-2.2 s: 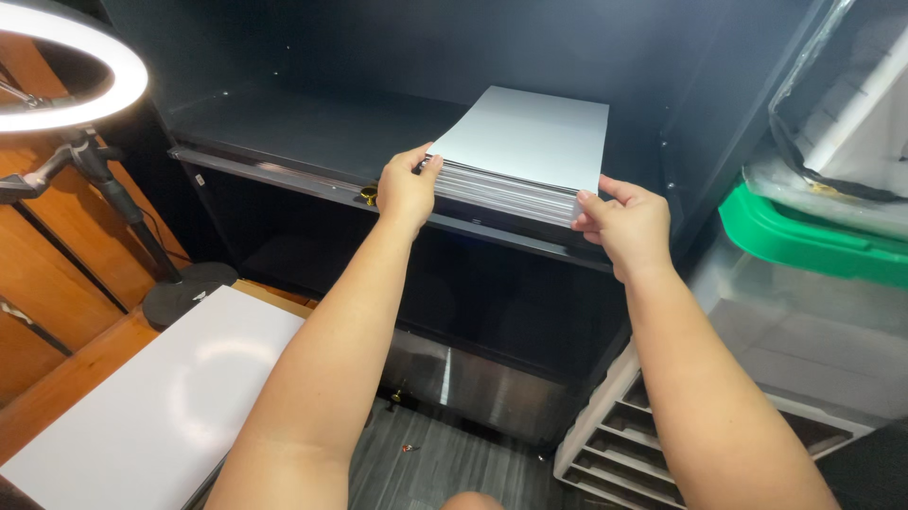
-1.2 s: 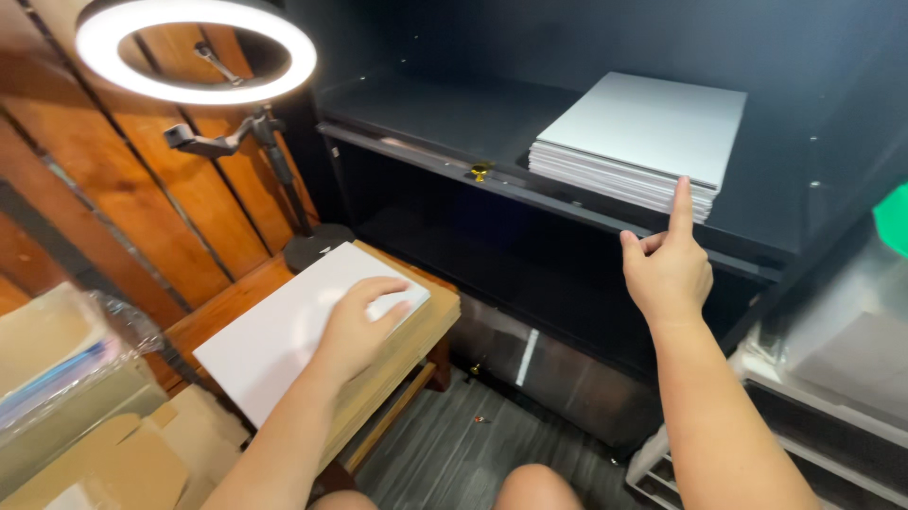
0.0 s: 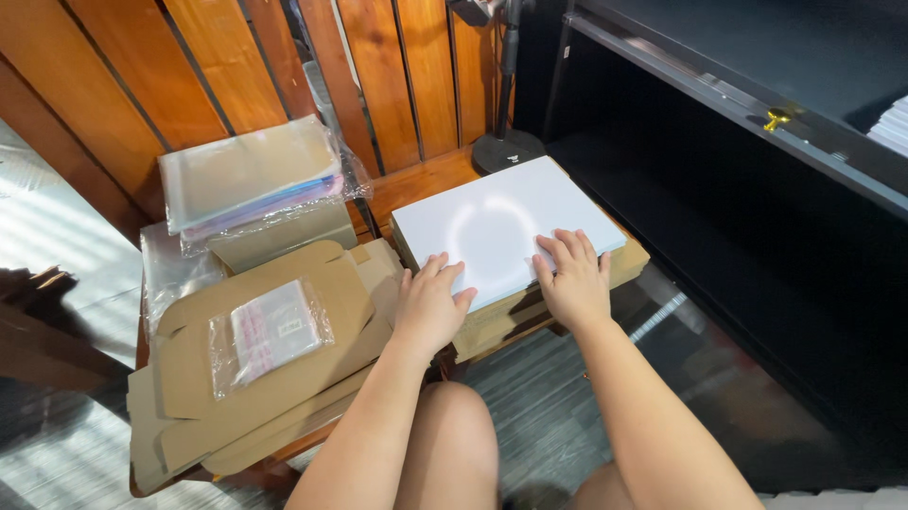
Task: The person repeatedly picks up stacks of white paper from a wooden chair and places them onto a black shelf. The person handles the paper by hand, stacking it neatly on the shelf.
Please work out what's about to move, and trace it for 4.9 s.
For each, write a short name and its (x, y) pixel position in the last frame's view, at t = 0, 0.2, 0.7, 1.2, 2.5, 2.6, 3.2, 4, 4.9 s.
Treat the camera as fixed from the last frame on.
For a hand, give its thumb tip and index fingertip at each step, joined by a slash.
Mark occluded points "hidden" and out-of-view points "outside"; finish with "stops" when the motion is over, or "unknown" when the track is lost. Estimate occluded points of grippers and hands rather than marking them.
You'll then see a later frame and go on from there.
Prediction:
left hand: (472, 290)/(461, 267) (472, 291)/(460, 269) (473, 287)/(461, 269) (422, 233)/(398, 208) (419, 235)/(396, 225) (419, 235)/(395, 224) (414, 217)/(402, 219) (440, 237)/(432, 248) (442, 253)/(400, 236)
right hand: (535, 256)/(538, 244) (537, 257)/(540, 243) (537, 259)/(540, 242) (538, 258)/(541, 240) (538, 258)/(543, 240) (538, 258)/(543, 240) (538, 258)/(544, 240) (471, 285)/(465, 300) (507, 317)/(506, 324)

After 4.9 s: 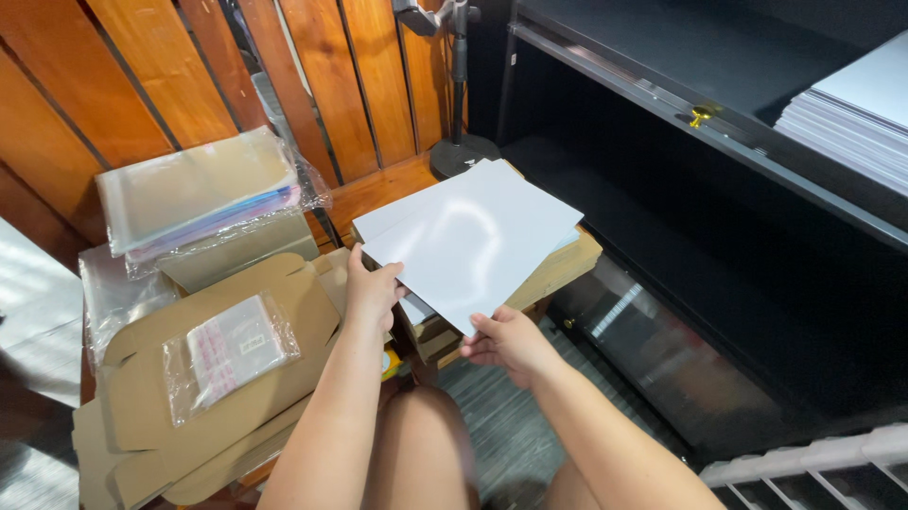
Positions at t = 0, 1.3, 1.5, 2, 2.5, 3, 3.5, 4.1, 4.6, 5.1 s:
glossy white paper sheet: (475, 238) (518, 238) (518, 236) (517, 235) (519, 230) (552, 153) (793, 59) outside outside outside
left hand: (402, 260)/(359, 246) (460, 293)/(439, 275) (465, 293)/(445, 274) (473, 292)/(454, 272) (470, 282)/(445, 249) (494, 214)/(467, 155) (658, 115)/(636, 71) (877, 56)/(861, 33) (898, 45)/(889, 25) (883, 52)/(877, 36)
right hand: (472, 319)/(471, 326) (596, 292)/(595, 293) (591, 293)/(591, 289) (588, 294)/(590, 283) (588, 289)/(594, 266) (640, 239)/(645, 206) (887, 179)/outside outside outside outside

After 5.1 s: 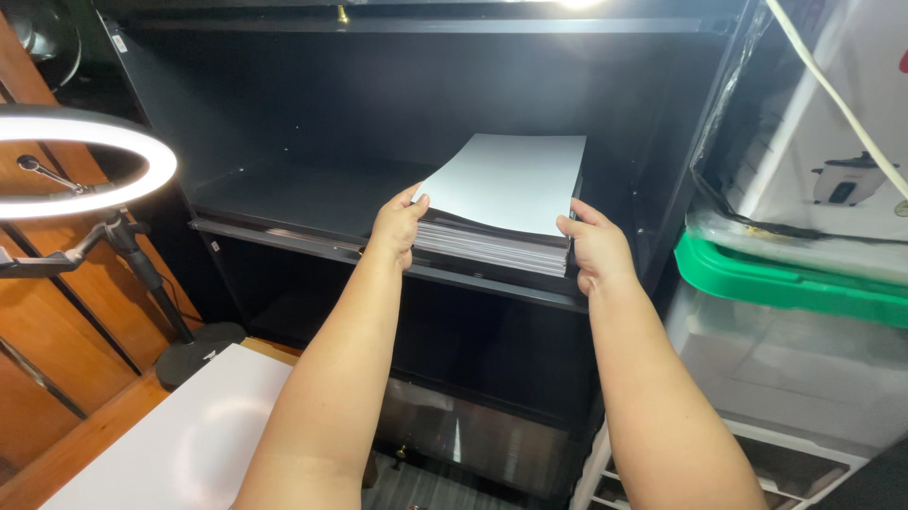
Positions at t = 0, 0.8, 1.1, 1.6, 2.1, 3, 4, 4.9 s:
glossy white paper sheet: (511, 180) (508, 193) (508, 194) (406, 229) stops
left hand: (427, 194)/(425, 183) (433, 202)/(429, 196) (433, 206)/(427, 200) (457, 252)/(448, 217) (469, 300)/(454, 255) outside outside outside
right hand: (553, 217)/(570, 198) (552, 225)/(569, 208) (551, 231)/(568, 213) (536, 256)/(536, 229) (523, 287)/(536, 237) (332, 425)/(330, 408) outside/(215, 499) outside/(219, 497)

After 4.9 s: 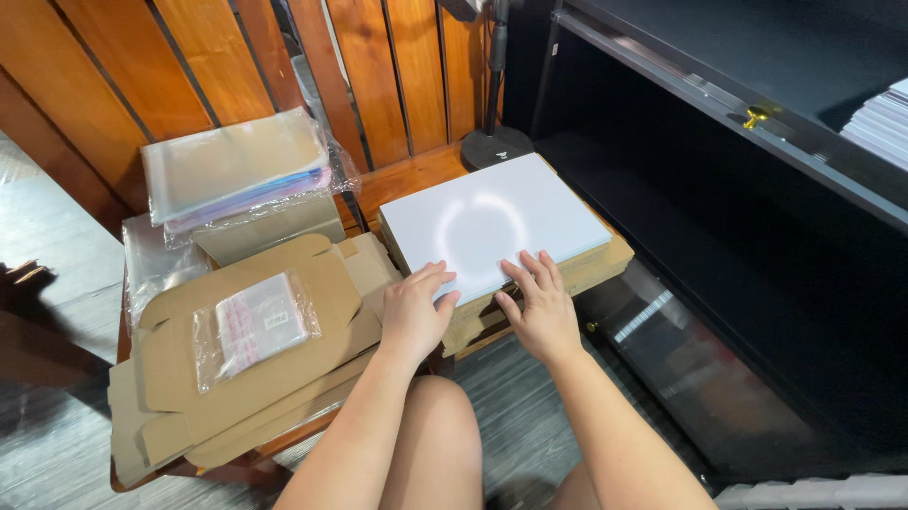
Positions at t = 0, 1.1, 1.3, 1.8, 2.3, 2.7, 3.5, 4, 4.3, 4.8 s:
left hand: (455, 294)/(453, 277) (401, 225)/(382, 215) (403, 222)/(381, 213) (403, 226)/(371, 193) (404, 227)/(387, 199) (394, 214)/(370, 193) (425, 266)/(419, 264) (430, 274)/(421, 273) (428, 269)/(415, 264) (425, 266)/(393, 260)
right hand: (496, 296)/(502, 266) (496, 296)/(503, 265) (495, 296)/(503, 265) (495, 295)/(503, 265) (495, 296)/(503, 266) (495, 296)/(503, 266) (489, 303)/(496, 282) (441, 284)/(437, 301) (433, 289)/(432, 306) (474, 311)/(473, 326)

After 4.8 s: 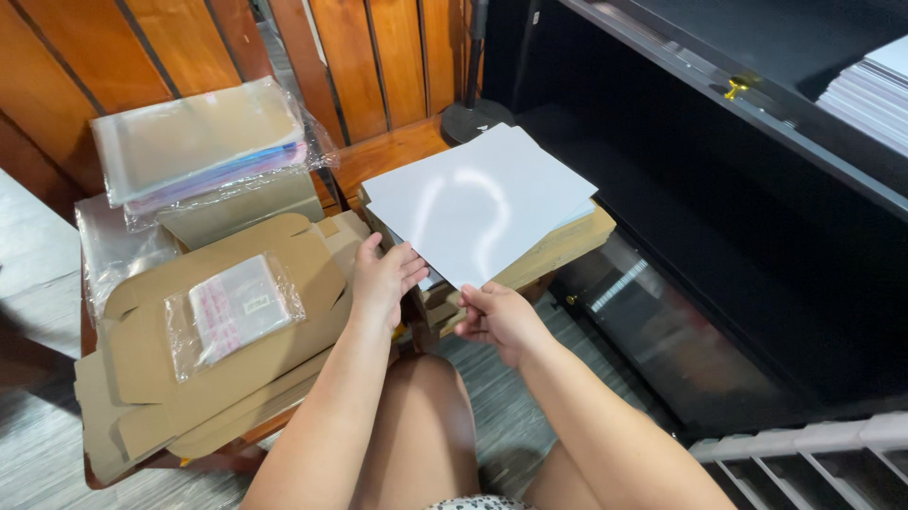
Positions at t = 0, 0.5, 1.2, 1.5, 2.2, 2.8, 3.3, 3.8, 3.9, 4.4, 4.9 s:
glossy white paper sheet: (480, 203) (504, 209) (528, 205) (526, 204) (527, 202) (547, 154) (706, 71) outside outside outside outside
left hand: (410, 243)/(375, 238) (412, 246)/(385, 239) (460, 270)/(449, 262) (459, 270)/(443, 254) (461, 258)/(447, 240) (465, 221)/(455, 184) (578, 126)/(575, 91) (839, 20)/(831, 6) (880, 8)/outside outside outside
right hand: (461, 288)/(460, 303) (542, 295)/(543, 306) (598, 272)/(600, 276) (595, 270)/(598, 271) (592, 270)/(595, 249) (625, 248)/(631, 219) (805, 195)/(813, 160) outside outside outside outside

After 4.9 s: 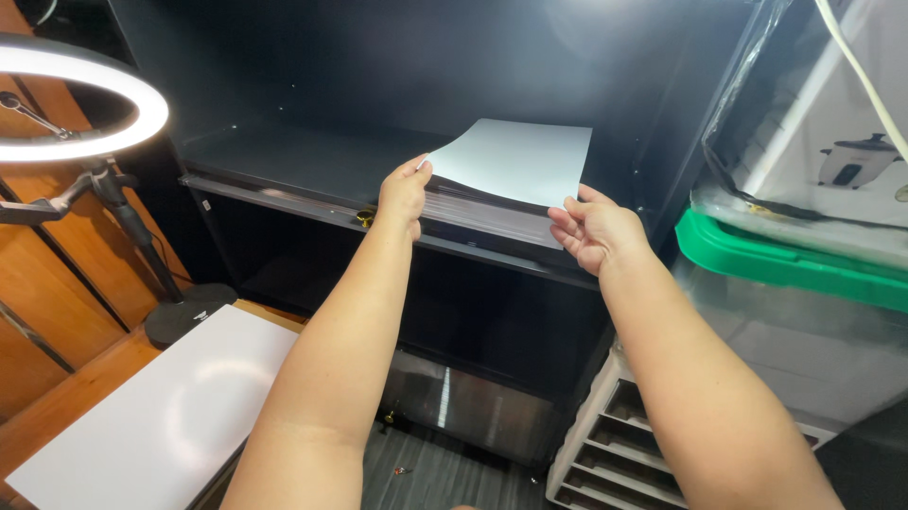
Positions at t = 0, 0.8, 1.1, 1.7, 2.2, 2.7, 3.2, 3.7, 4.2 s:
left hand: (429, 161)/(430, 155) (432, 168)/(431, 164) (432, 171)/(429, 168) (472, 212)/(481, 184) (481, 253)/(486, 195) (329, 398)/(313, 356) outside/(150, 484) outside/(137, 494) (148, 504)/(136, 496)
right hand: (570, 199)/(581, 189) (567, 200)/(581, 192) (567, 201)/(578, 195) (536, 238)/(540, 207) (528, 258)/(538, 209) (515, 263)/(535, 211) (339, 389)/(335, 365) (239, 444)/(237, 405) (228, 449)/(239, 408)

